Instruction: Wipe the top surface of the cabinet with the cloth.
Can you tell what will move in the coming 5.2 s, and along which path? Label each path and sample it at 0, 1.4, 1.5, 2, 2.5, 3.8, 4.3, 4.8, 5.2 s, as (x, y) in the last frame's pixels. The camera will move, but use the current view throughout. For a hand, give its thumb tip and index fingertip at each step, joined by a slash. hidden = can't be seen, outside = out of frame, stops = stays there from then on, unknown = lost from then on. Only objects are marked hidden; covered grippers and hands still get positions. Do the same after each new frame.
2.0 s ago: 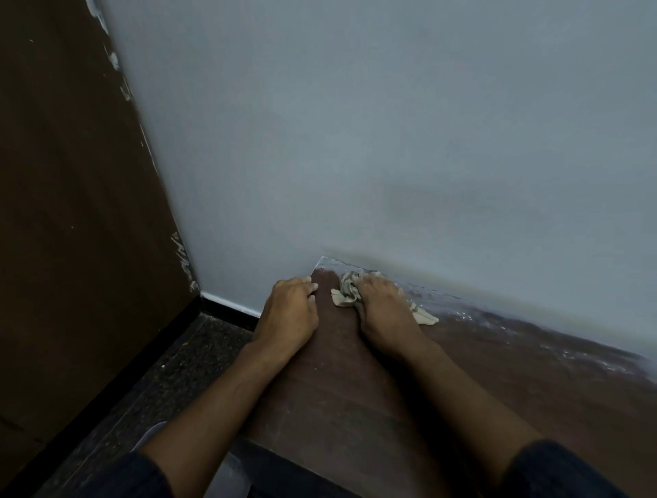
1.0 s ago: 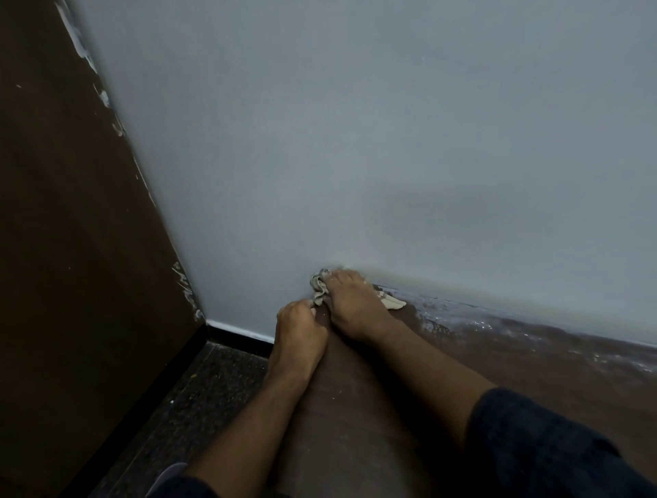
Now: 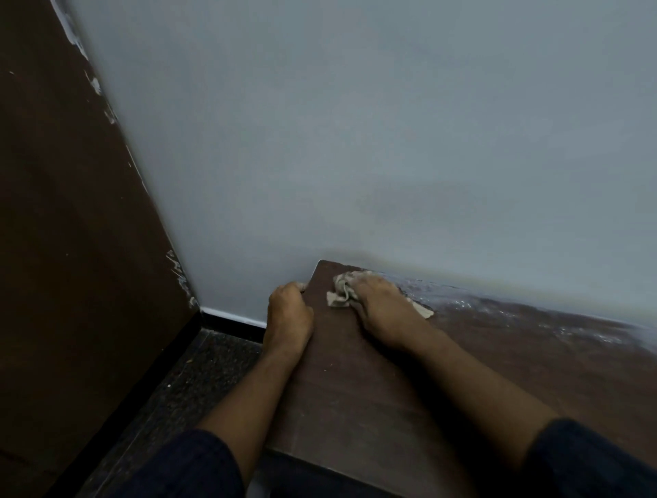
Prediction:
checkered cloth: (354, 290) (329, 272) (310, 291) (309, 295) (295, 355) (390, 284) (377, 284) (425, 292) (455, 307)
left hand: (305, 300)/(312, 293) (267, 314)/(276, 312) (257, 301)/(267, 301) (272, 297)/(282, 304) (279, 294)/(283, 287) (371, 290)/(372, 279) (346, 274)/(345, 262) (390, 287)/(390, 274) (419, 289)/(425, 275)
right hand: (350, 297)/(348, 277) (323, 279)/(324, 263) (304, 299)/(303, 287) (306, 305)/(307, 289) (282, 372)/(281, 343) (377, 292)/(375, 276) (352, 280)/(353, 269) (423, 298)/(422, 280) (455, 316)/(450, 294)

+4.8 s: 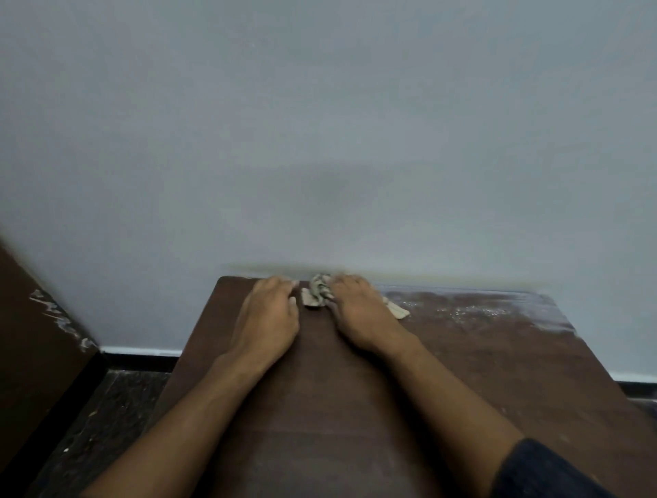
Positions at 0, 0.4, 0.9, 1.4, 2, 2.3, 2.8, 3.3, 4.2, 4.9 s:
checkered cloth: (334, 294) (361, 305) (385, 296) (385, 305) (406, 333) (444, 374) (535, 404) (598, 443) (529, 294) (434, 297)
left hand: (291, 297)/(293, 282) (321, 294)/(328, 278) (354, 291)/(354, 296) (357, 291)/(356, 300) (362, 301)/(362, 301) (403, 332)/(408, 328) (475, 369)/(477, 360) (494, 382)/(500, 368) (525, 337)/(518, 333) (401, 285)/(398, 278)
right hand: (330, 300)/(330, 281) (361, 314)/(356, 292) (378, 304)/(379, 284) (382, 311)/(379, 290) (400, 340)/(396, 313) (442, 391)/(426, 357) (540, 423)/(517, 382) (603, 462)/(579, 417) (534, 302)/(535, 288) (429, 304)/(435, 286)

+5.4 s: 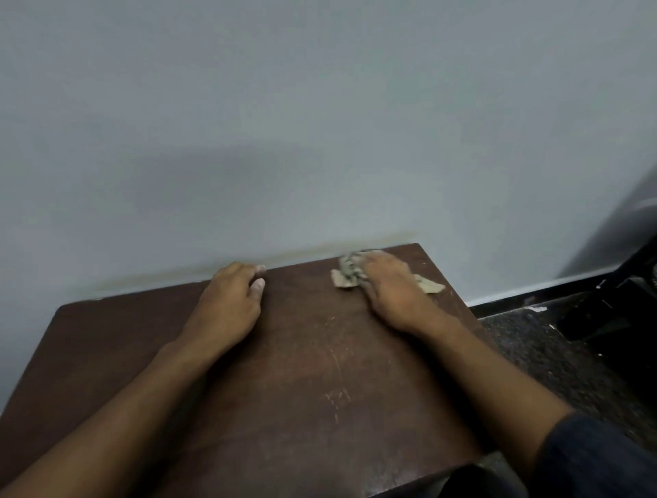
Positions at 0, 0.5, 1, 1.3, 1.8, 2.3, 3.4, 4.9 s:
checkered cloth: (363, 270) (395, 267) (298, 303) (401, 270) (417, 354) (398, 250) (468, 376) (433, 322)
left hand: (260, 279)/(264, 267) (282, 287)/(291, 273) (237, 290)/(243, 280) (332, 305)/(334, 290) (386, 313)/(390, 299) (383, 308)/(382, 289) (388, 363)/(398, 346) (389, 324)/(394, 306)
right hand: (362, 278)/(356, 259) (393, 271)/(389, 257) (241, 315)/(238, 294) (396, 277)/(399, 256) (419, 375)/(405, 343) (402, 257)/(402, 242) (459, 398)/(449, 358) (440, 336)/(431, 308)

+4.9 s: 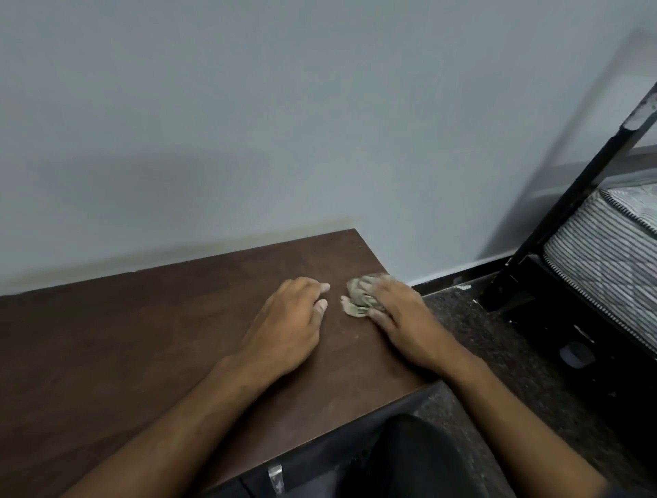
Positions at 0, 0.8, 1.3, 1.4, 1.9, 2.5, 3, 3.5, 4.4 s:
checkered cloth: (365, 296) (358, 332) (196, 324) (183, 315) (226, 315) (235, 391) (172, 478) outside outside
left hand: (324, 297)/(329, 282) (257, 365)/(264, 335) (141, 319)/(149, 304) (143, 314)/(150, 298) (183, 317)/(190, 302) (193, 406)/(206, 381) outside outside outside
right hand: (370, 306)/(364, 284) (358, 349)/(356, 325) (147, 367)/(142, 337) (174, 332)/(162, 314) (226, 330)/(216, 311) (225, 421)/(215, 384) outside/(141, 476) outside outside

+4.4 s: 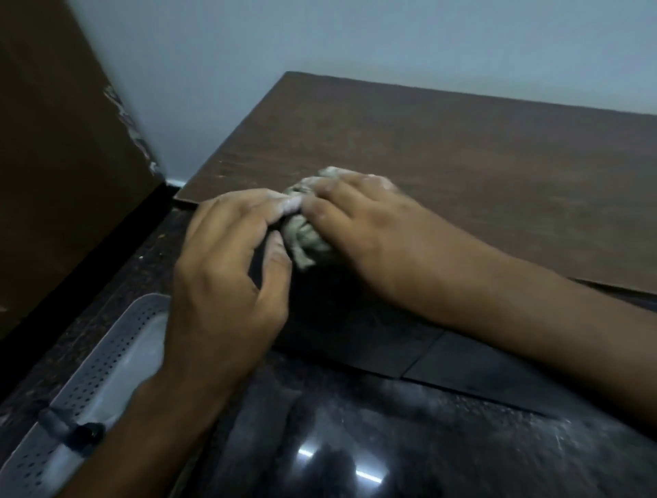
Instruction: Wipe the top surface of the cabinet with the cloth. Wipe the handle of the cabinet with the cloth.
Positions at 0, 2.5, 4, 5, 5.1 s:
checkered cloth: (318, 221) (467, 244) outside (464, 413) (440, 419)
left hand: (268, 235)/(282, 203) (216, 260)/(234, 210) (501, 344)/(542, 319) (492, 385)/(435, 389) (472, 393)/(415, 398)
right hand: (332, 232)/(308, 199) (482, 266)/(457, 215) outside (460, 470)/(451, 372) (447, 433)/(448, 391)

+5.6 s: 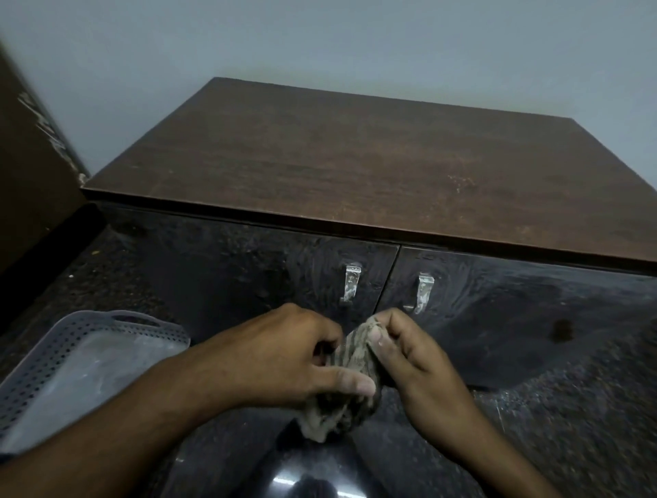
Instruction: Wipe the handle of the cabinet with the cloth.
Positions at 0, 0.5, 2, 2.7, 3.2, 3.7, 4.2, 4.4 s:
checkered cloth: (346, 380) (356, 391) (345, 306) (343, 335) (350, 324) (355, 332) (339, 320) (341, 321)
left hand: (376, 388)/(324, 366) (341, 333)/(338, 344) (334, 278)/(346, 273) (338, 278)/(348, 276) (338, 278)/(349, 277) (344, 278)/(351, 278) (340, 282)/(348, 280) (341, 281)/(349, 284)
right hand: (368, 332)/(361, 348) (369, 372)/(375, 372) (375, 286)/(364, 284) (380, 303)/(370, 301) (382, 282)/(375, 278) (382, 289)/(376, 287) (359, 293)/(355, 277) (364, 269)/(364, 252)

